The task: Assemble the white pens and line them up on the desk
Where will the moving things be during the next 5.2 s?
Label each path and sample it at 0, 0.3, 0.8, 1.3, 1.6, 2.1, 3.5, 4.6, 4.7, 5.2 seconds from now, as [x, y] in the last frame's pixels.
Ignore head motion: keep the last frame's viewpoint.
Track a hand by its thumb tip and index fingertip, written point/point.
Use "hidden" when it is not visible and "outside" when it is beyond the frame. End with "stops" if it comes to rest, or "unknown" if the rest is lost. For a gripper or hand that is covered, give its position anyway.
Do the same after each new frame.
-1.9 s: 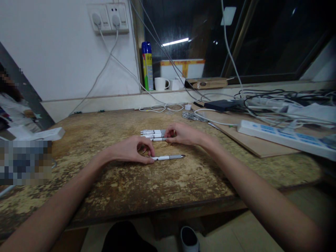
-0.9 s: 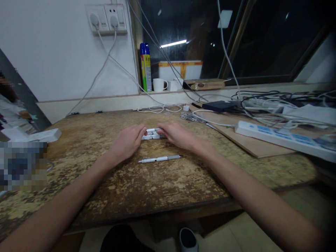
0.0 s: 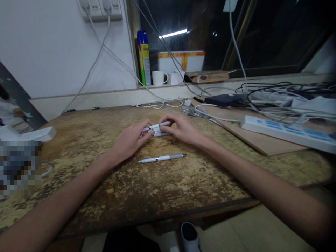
white pen barrel: [151, 128] [150, 129] [149, 129] [148, 131] [148, 129] [144, 125] [134, 124] stops
gray pen grip section: [165, 124] [164, 125] [164, 126] [165, 126] [167, 121] [170, 116] [176, 114] [180, 119] stops
thin ink refill: hidden hidden hidden hidden [159, 125] [156, 121] [156, 115] [162, 113] [162, 114] [160, 116]
left hand: [154, 131]/[154, 131] [154, 131]/[151, 135] [154, 130]/[155, 131] [152, 130]/[151, 138] [150, 128]/[150, 139] [147, 128]/[155, 123] [138, 125]/[142, 122] stops
right hand: [160, 128]/[159, 127] [159, 130]/[158, 129] [159, 127]/[158, 129] [159, 130]/[157, 128] [161, 127]/[160, 122] [164, 119]/[162, 117] [168, 115]/[169, 119] [174, 111]/[174, 116] [174, 111]/[174, 117] [173, 112]/[173, 119]

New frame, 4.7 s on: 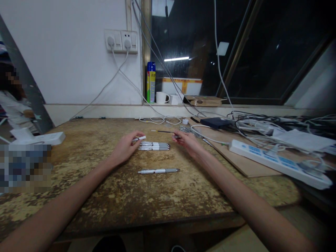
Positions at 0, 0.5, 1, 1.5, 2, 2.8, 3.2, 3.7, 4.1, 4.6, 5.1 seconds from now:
white pen barrel: [139, 139] [140, 140] [140, 140] [141, 138] [144, 142] [146, 144] [143, 142] [146, 143] stops
gray pen grip section: [178, 138] [177, 138] [177, 138] [176, 140] [170, 138] [167, 143] [170, 135] [165, 138] [164, 140] [162, 142] [161, 142]
thin ink refill: [163, 132] [162, 133] [162, 133] [161, 134] [156, 140] [158, 142] [156, 139] [157, 140] hidden hidden hidden
left hand: [143, 139]/[146, 137] [144, 140]/[147, 138] [145, 140]/[147, 138] [146, 139]/[149, 138] [148, 143]/[152, 140] [150, 146]/[153, 142] [148, 143]/[151, 139] [151, 144]/[154, 141] stops
right hand: [174, 131]/[173, 135] [173, 131]/[173, 137] [173, 131]/[173, 138] [172, 131]/[172, 139] [163, 139]/[163, 142] [166, 134]/[163, 142] [169, 134]/[167, 132] [162, 140]/[160, 138] [160, 141]/[159, 140] [163, 139]/[160, 139] [165, 140]/[161, 139]

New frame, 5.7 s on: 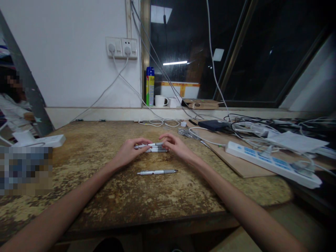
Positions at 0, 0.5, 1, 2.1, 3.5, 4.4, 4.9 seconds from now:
white pen barrel: [146, 146] [147, 146] [147, 146] [149, 137] [173, 131] [177, 127] [177, 128]
gray pen grip section: [160, 144] [160, 144] [160, 145] [156, 129] [161, 143] [164, 140] [164, 140]
left hand: [151, 147]/[153, 145] [151, 147]/[153, 146] [152, 147]/[154, 147] [150, 140]/[152, 140] [140, 141]/[143, 141] [142, 143]/[144, 145] [142, 143]/[144, 145]
right hand: [163, 143]/[160, 140] [163, 145]/[159, 140] [163, 146]/[158, 140] [149, 131]/[146, 136] [179, 120]/[179, 127] [183, 118]/[180, 122] [183, 119]/[181, 122]

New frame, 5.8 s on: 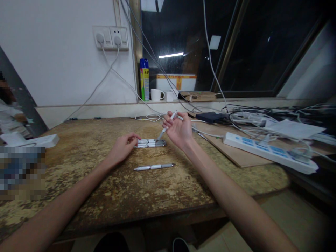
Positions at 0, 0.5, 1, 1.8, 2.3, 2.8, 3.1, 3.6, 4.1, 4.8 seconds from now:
white pen barrel: [171, 120] [144, 135] [147, 151] [150, 165] stops
gray pen grip section: [161, 134] [154, 141] [162, 150] [167, 163] stops
left hand: [138, 139]/[141, 140] [145, 137]/[145, 132] [144, 153]/[145, 154] [146, 164]/[144, 165] [141, 148]/[144, 146] [145, 151]/[146, 148] [147, 147]/[147, 145] [148, 143]/[148, 148] [147, 142]/[146, 149] [151, 146]/[150, 147]
right hand: [176, 110]/[174, 115] [146, 136]/[147, 136] [160, 150]/[160, 153] [162, 164]/[164, 165] [166, 146]/[165, 147] [162, 147]/[162, 148] [161, 147]/[160, 146] [167, 145]/[161, 147] [157, 143]/[157, 146] [155, 146]/[155, 145]

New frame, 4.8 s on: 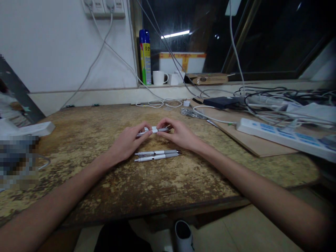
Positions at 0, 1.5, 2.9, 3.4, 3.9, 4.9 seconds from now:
white pen barrel: [148, 132] [149, 131] [141, 126] [142, 128] [137, 126] [138, 126]
gray pen grip section: [163, 130] [165, 128] [173, 117] [172, 124] [176, 122] [177, 120]
left hand: [153, 133]/[152, 134] [148, 127]/[150, 137] [144, 128]/[152, 124] [144, 131]/[154, 126] [140, 127]/[144, 122] [140, 128]/[144, 123]
right hand: [157, 133]/[157, 131] [159, 132]/[158, 130] [169, 120]/[167, 118] [163, 124]/[164, 131] [171, 115]/[170, 122] [168, 121]/[168, 123]

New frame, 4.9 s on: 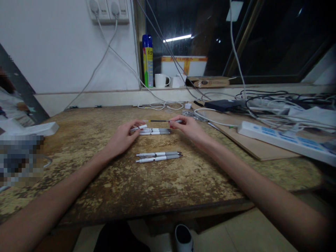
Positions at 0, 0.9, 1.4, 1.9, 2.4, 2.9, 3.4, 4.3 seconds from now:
gray pen grip section: [178, 122] [177, 124] [176, 125] [177, 126] [177, 126] [177, 126] [176, 126] [172, 128]
left hand: [142, 129]/[146, 125] [141, 130]/[145, 126] [142, 130]/[145, 126] [141, 129]/[144, 127] [140, 128]/[143, 126] [140, 127]/[144, 126] [142, 127]/[146, 127] [149, 132]/[154, 128]
right hand: [169, 123]/[169, 125] [171, 122]/[169, 126] [173, 118]/[170, 124] [173, 119]/[170, 126] [174, 119]/[171, 127] [174, 119]/[171, 127] [172, 119]/[170, 127] [165, 126]/[164, 132]

